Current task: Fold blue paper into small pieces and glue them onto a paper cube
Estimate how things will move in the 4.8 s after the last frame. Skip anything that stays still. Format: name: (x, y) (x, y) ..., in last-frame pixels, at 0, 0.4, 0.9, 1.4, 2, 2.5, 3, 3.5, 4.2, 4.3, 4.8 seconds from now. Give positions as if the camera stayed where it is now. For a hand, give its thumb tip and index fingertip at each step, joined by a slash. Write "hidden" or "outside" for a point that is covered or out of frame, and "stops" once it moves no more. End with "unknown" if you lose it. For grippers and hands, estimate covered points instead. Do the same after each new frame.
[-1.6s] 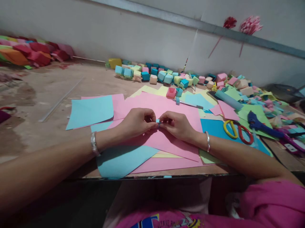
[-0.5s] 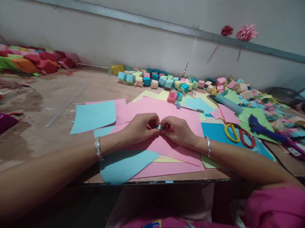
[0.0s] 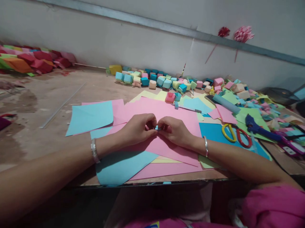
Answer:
small light blue paper strip: (157, 128) (157, 128) (160, 126) (160, 124) (162, 124) (163, 126) (161, 126) (160, 125) (158, 124) (159, 125) (156, 121)
left hand: (156, 131)/(155, 129) (156, 131)/(156, 127) (159, 129)/(157, 130) (160, 128)/(158, 129) (159, 129)/(160, 130) (161, 131)/(162, 132) (161, 130)/(161, 130) (161, 127)/(160, 128) (160, 126)/(159, 129) (160, 126)/(158, 130) (156, 122)/(156, 126)
right hand: (159, 131)/(160, 130) (159, 131)/(160, 128) (162, 129)/(156, 124) (162, 125)/(161, 124) (165, 125)/(163, 125) (166, 127)/(165, 129) (166, 126)/(164, 129) (167, 128)/(159, 126) (169, 136)/(157, 126) (168, 136)/(157, 126) (164, 138)/(152, 125)

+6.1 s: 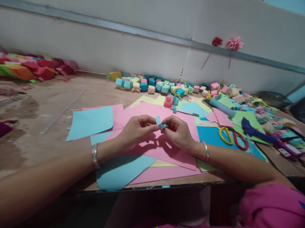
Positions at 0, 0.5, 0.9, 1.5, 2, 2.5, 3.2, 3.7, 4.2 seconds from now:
small light blue paper strip: (160, 124) (152, 117) (159, 122) (160, 128) (159, 130) stops
left hand: (160, 126)/(156, 127) (157, 122)/(153, 123) (158, 127)/(157, 128) (157, 132)/(160, 132) (157, 131)/(158, 134) (153, 130)/(156, 134) (156, 132)/(158, 135) (157, 132)/(158, 136) (160, 135)/(159, 136)
right hand: (162, 128)/(163, 125) (164, 128)/(160, 122) (163, 127)/(161, 121) (166, 127)/(166, 128) (164, 130)/(166, 134) (162, 130)/(161, 133) (161, 133)/(157, 134) stops

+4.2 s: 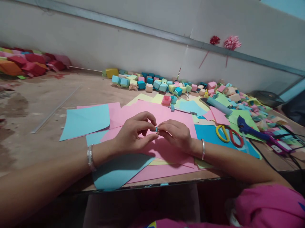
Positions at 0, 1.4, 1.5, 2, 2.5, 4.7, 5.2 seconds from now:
small light blue paper strip: (157, 130) (159, 133) (158, 126) (154, 118) (151, 116) (149, 111) (145, 112)
dark blue hot glue gun: (248, 129) (248, 129) (248, 129) (248, 129) (248, 129) (248, 129) (244, 115)
left hand: (158, 133)/(157, 134) (158, 131)/(157, 136) (156, 125)/(155, 124) (156, 121)/(153, 125) (154, 119)/(153, 119) (147, 115)/(146, 116) (146, 116)/(142, 117)
right hand: (159, 133)/(157, 134) (162, 135)/(166, 140) (161, 129)/(163, 134) (158, 128)/(154, 125) (161, 125)/(158, 126) (251, 118)/(245, 112) unknown

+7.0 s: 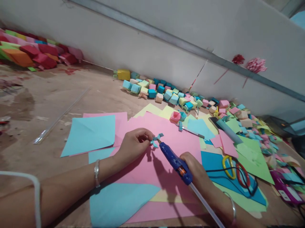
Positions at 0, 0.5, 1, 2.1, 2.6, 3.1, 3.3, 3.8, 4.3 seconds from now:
small light blue paper strip: (156, 140) (156, 140) (155, 139) (156, 141) (160, 141) (179, 156) (173, 158) (169, 158) (167, 160)
dark blue hot glue gun: (176, 163) (174, 163) (176, 161) (176, 161) (204, 145) (201, 142) (194, 141) (191, 137) (185, 138)
left hand: (149, 143)/(152, 143) (149, 144)/(152, 145) (152, 144)/(152, 145) (151, 144)/(152, 146) (154, 142)/(157, 136) (169, 156)/(175, 150) (165, 159)/(170, 153) (161, 162)/(166, 155) (163, 162)/(166, 160)
right hand: (180, 170)/(179, 169) (179, 170)/(179, 168) (180, 168)/(180, 166) (180, 170)/(180, 168) (185, 159)/(188, 151) (177, 168)/(181, 150) (175, 164)/(179, 150) (173, 159)/(176, 140) (172, 159)/(172, 142)

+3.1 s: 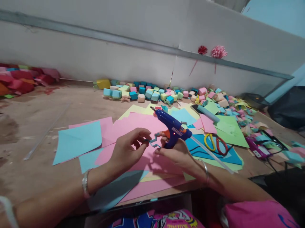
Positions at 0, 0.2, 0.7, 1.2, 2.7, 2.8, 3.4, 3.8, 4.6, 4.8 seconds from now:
small light blue paper strip: (154, 141) (150, 143) (147, 144) (147, 147) (152, 123) (152, 124) (150, 123) (136, 116) stops
dark blue hot glue gun: (173, 126) (165, 126) (163, 124) (160, 126) (163, 112) (162, 112) (161, 112) (159, 114) (154, 120) (154, 120)
left hand: (147, 142)/(150, 136) (143, 146)/(146, 140) (141, 149)/(144, 143) (143, 149)/(146, 147) (149, 124)/(150, 125) (149, 125)/(150, 126) (149, 125)/(149, 128) (137, 114)/(136, 120) (139, 115)/(142, 116) (140, 115)/(142, 116)
right hand: (154, 150)/(157, 135) (151, 147)/(155, 136) (150, 144)/(153, 129) (149, 145)/(151, 132) (154, 124)/(156, 119) (153, 125)/(155, 120) (155, 122)/(156, 121) (157, 121)/(161, 122) (156, 127)/(161, 127) (157, 127)/(161, 127)

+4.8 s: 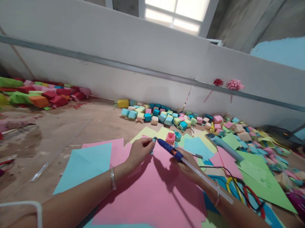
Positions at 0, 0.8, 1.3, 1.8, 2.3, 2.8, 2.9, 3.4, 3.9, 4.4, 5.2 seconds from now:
small light blue paper strip: (153, 141) (155, 141) (155, 140) (156, 140) (157, 140) (158, 144) (161, 147) (169, 155) (169, 160) stops
dark blue hot glue gun: (170, 150) (172, 149) (172, 150) (172, 150) (173, 151) (183, 142) (185, 143) (186, 145) (178, 150) (185, 148) (182, 143)
left hand: (156, 143)/(157, 142) (156, 142)/(159, 143) (154, 142)/(158, 141) (155, 143)/(158, 142) (156, 143)/(158, 142) (159, 146)/(160, 150) (163, 149)/(163, 155) (167, 158)/(168, 163) (167, 163)/(169, 168) (168, 163)/(168, 162) (168, 162)/(169, 160)
right hand: (172, 160)/(177, 160) (173, 159)/(179, 160) (174, 159)/(179, 161) (175, 160)/(180, 161) (175, 161)/(180, 161) (177, 152)/(180, 153) (175, 154)/(177, 151) (173, 155)/(173, 153) (174, 158)/(171, 155) (177, 155)/(178, 152) (173, 154)/(174, 153)

